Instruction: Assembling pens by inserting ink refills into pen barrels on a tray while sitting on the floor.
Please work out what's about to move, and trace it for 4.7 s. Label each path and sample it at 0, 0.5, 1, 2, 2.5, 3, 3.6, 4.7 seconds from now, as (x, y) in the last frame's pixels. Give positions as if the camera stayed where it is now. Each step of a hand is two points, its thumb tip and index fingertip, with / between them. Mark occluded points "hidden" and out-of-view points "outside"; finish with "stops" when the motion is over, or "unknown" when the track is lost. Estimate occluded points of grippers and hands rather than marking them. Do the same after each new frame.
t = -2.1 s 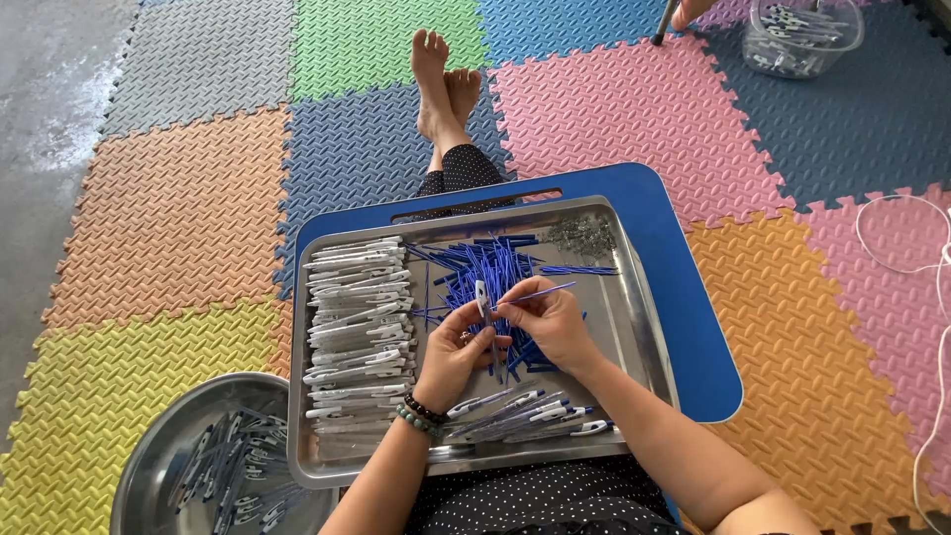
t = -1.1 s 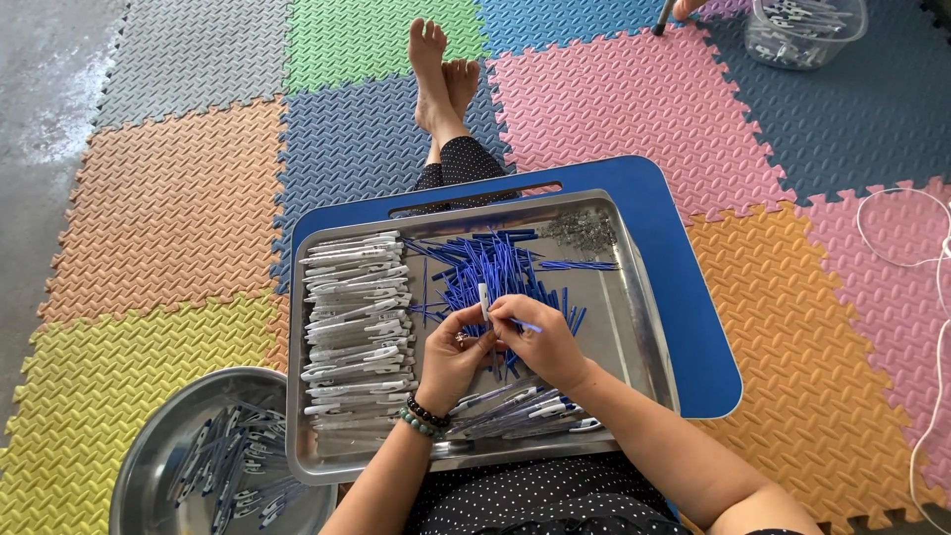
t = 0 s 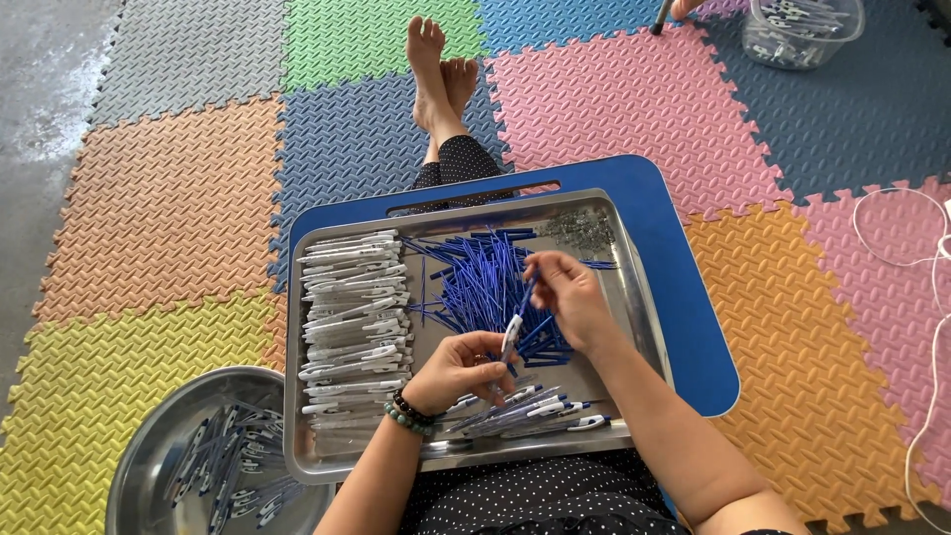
white and clear pen barrel: (505, 351) (497, 347) (491, 356) (483, 340) (346, 270) hidden hidden hidden
white and clear pen barrel: (476, 403) (476, 403) (476, 403) (476, 403) (476, 403) (484, 407) (494, 354) (491, 334)
thin blue refill with pink end: (529, 290) (513, 289) (530, 276) (633, 220) (639, 220) (638, 220) (603, 236) (529, 296)
left hand: (503, 367)/(510, 342) (496, 361)/(502, 336) (493, 355)/(494, 317) (487, 337)/(494, 320) (354, 268)/(342, 269) (479, 417)/(468, 407) (491, 355)/(486, 339) (490, 336)/(484, 305)
right hand: (548, 252)/(530, 258) (533, 265)/(519, 277) (533, 266)/(525, 277) (639, 210)/(632, 218) (640, 213)/(634, 218) (632, 217)/(625, 218) (583, 240)/(592, 236) (497, 319)/(498, 311)

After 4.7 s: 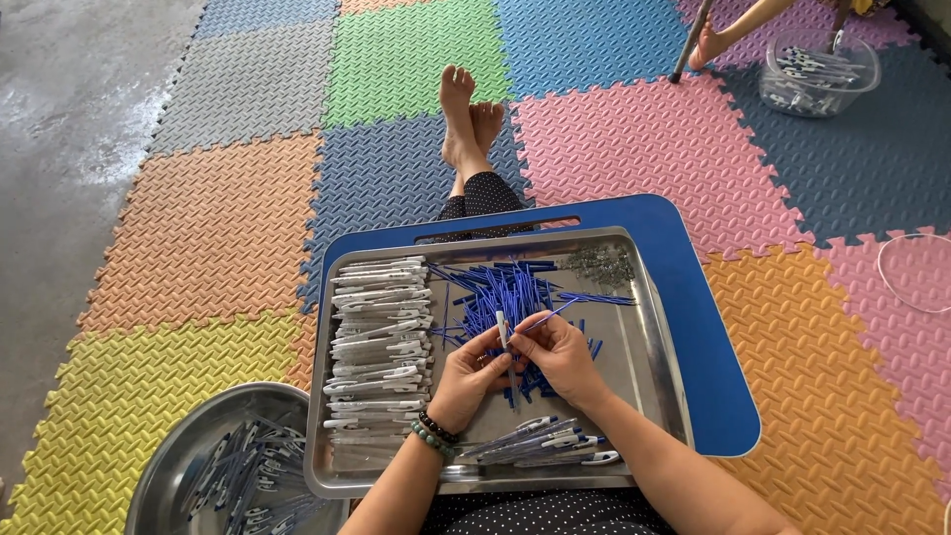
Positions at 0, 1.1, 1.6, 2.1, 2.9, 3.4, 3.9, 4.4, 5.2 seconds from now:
white and clear pen barrel: (508, 351) (502, 344) (502, 340) (510, 357) (509, 375) (480, 370) (472, 381) (488, 378) (375, 323)
thin blue refill with pink end: (545, 317) (544, 329) (543, 336) hidden hidden (508, 334) (524, 320) (611, 259) (660, 257)
left hand: (506, 355)/(501, 325) (502, 352)/(497, 324) (500, 349)/(493, 323) (510, 364)/(511, 334) (508, 369)/(512, 328) (483, 346)/(495, 342) (477, 352)/(490, 345) (487, 353)/(494, 346) (369, 315)/(358, 318)
right hand: (513, 338)/(514, 330) (503, 340)/(510, 333) (503, 333)/(502, 324) (519, 313)/(514, 313) (547, 297)/(542, 307) (516, 323)/(503, 340) (531, 312)/(512, 319) (607, 253)/(601, 257) (659, 253)/(649, 254)

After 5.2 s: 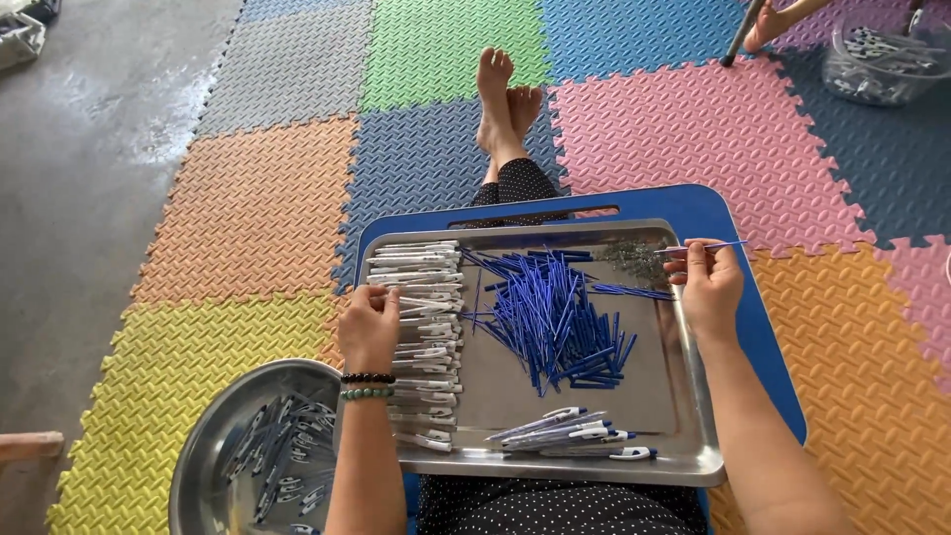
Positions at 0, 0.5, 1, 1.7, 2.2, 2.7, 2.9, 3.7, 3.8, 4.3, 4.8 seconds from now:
white and clear pen barrel: hidden hidden hidden (563, 418) (530, 314) (529, 328) (525, 326) (525, 325) (524, 324) (533, 339) (550, 357)
thin blue refill with pink end: (700, 247) (697, 250) (698, 251) (700, 252) (653, 269) (570, 308) (570, 310) (556, 336) (557, 333) hidden hidden
left hand: (395, 293)/(385, 296) (490, 296)/(472, 273) (497, 310)/(473, 278) (559, 432)/(555, 406) (534, 326)/(532, 302) (532, 338)/(520, 301) (532, 338)/(518, 303) (532, 337)/(516, 306) (534, 337)/(516, 305) (539, 346)/(530, 312) (553, 375)/(554, 339)
right hand: (699, 243)/(688, 243) (697, 246)/(685, 247) (696, 245)/(684, 248) (693, 250)/(686, 249) (615, 273)/(627, 267) (533, 319)/(538, 312) (531, 323)/(538, 314) (527, 327)/(528, 322) (527, 326)/(525, 319) (548, 317)/(558, 277) (559, 300)/(557, 318)

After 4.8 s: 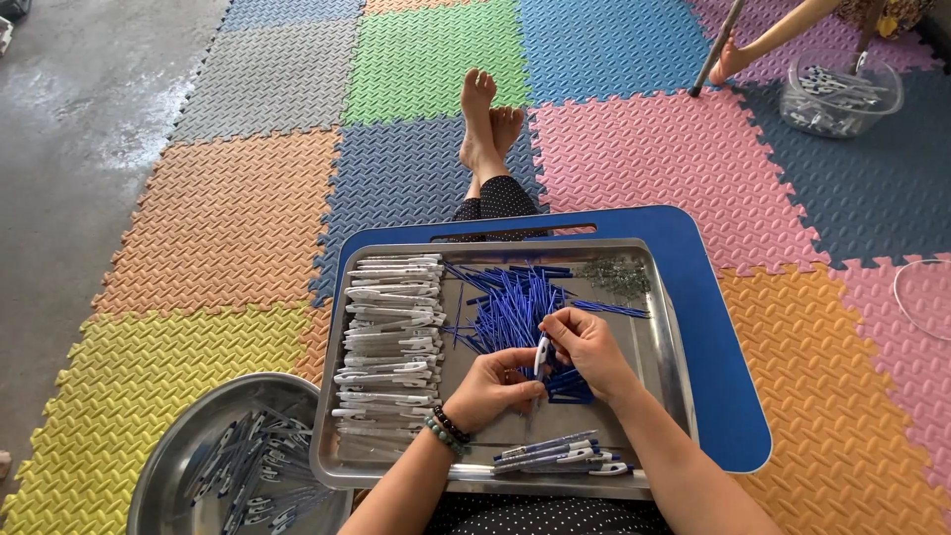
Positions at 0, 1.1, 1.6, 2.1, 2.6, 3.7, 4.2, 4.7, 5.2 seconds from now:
white and clear pen barrel: (538, 372) (516, 396) (499, 390) (502, 395) (499, 385) (455, 314) (396, 295) hidden hidden
thin blue refill with pink end: hidden hidden (540, 339) (543, 333) (583, 301) (676, 271) (674, 273) (676, 271) (684, 274)
left hand: (540, 390)/(541, 355) (522, 370)/(536, 353) (502, 364)/(512, 360) (505, 369)/(512, 366) (502, 360)/(506, 355) (443, 301)/(440, 297) (381, 295)/(370, 287) (548, 455)/(542, 436) (550, 458)/(546, 450)
right hand: (547, 315)/(545, 333) (540, 332)/(527, 358) (552, 324)/(540, 323) (550, 330)/(537, 329) (585, 299)/(583, 297) (679, 267)/(679, 265) (678, 269)/(679, 267) (668, 269)/(671, 268) (681, 268)/(682, 270)

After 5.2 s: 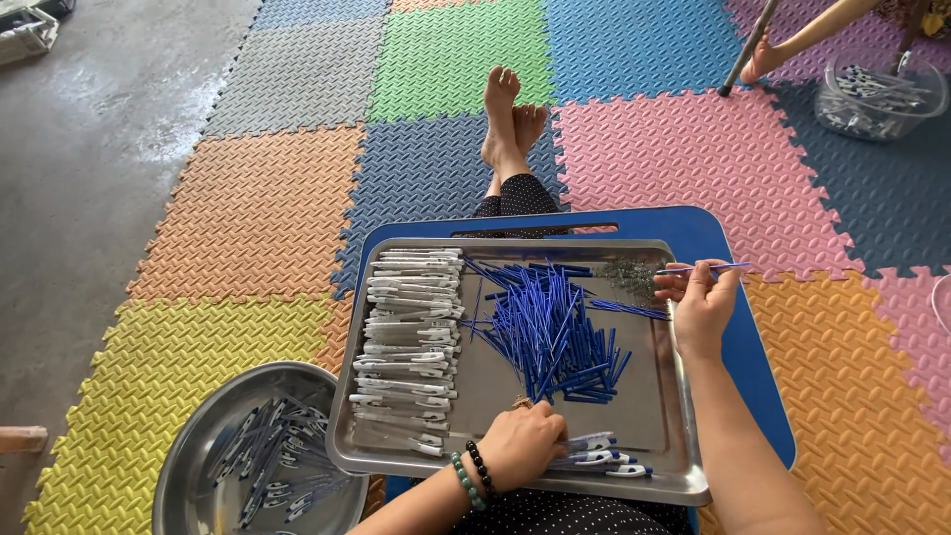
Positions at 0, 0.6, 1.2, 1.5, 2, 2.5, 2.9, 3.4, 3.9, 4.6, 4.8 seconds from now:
white and clear pen barrel: (569, 441) (525, 295) (525, 324) (520, 343) (523, 343) (522, 341) (523, 339) (515, 332) (538, 356) stops
thin blue refill with pink end: (704, 269) (630, 271) (582, 300) (567, 311) (567, 318) (566, 325) (561, 335) hidden hidden hidden hidden
left hand: (562, 450)/(557, 442) (521, 320)/(519, 288) (505, 308)/(505, 285) (509, 322)/(516, 301) (518, 338)/(522, 303) (522, 345)/(519, 303) (524, 345)/(516, 301) (513, 331)/(509, 296) (536, 362)/(543, 331) stops
right hand: (701, 263)/(702, 265) (607, 278)/(602, 273) (556, 309)/(555, 305) (535, 325)/(535, 317) (528, 327)/(533, 320) (527, 330)/(532, 322) (523, 334)/(529, 328) (549, 325)/(567, 274) (554, 303)/(557, 322) (558, 306)/(567, 323) (562, 306)/(557, 312)

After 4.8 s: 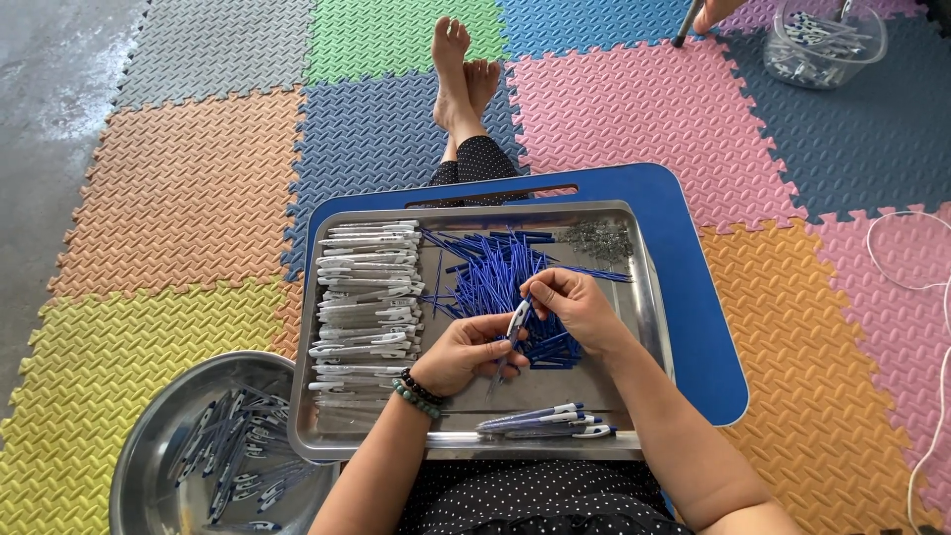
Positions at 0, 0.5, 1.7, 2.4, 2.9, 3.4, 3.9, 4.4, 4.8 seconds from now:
white and clear pen barrel: (510, 340) (507, 342) (473, 350) (465, 359) (463, 343) (476, 328) (362, 292) hidden hidden
thin blue refill with pink end: hidden (533, 287) (509, 307) (503, 314) (506, 311) (643, 214) (666, 226) (664, 230) (650, 220)
left hand: (507, 344)/(517, 315) (504, 346)/(517, 316) (480, 323)/(492, 308) (475, 331)/(489, 316) (471, 318)/(486, 311) (465, 298)/(460, 284) (356, 281)/(329, 284) (508, 405)/(500, 395) (519, 424)/(515, 420)
right hand: (531, 281)/(527, 288) (552, 258)/(536, 259) (519, 288)/(503, 288) (511, 305)/(503, 283) (509, 318)/(499, 299) (616, 225)/(615, 215) (641, 229)/(642, 219) (642, 236)/(671, 199) (634, 236)/(690, 189)

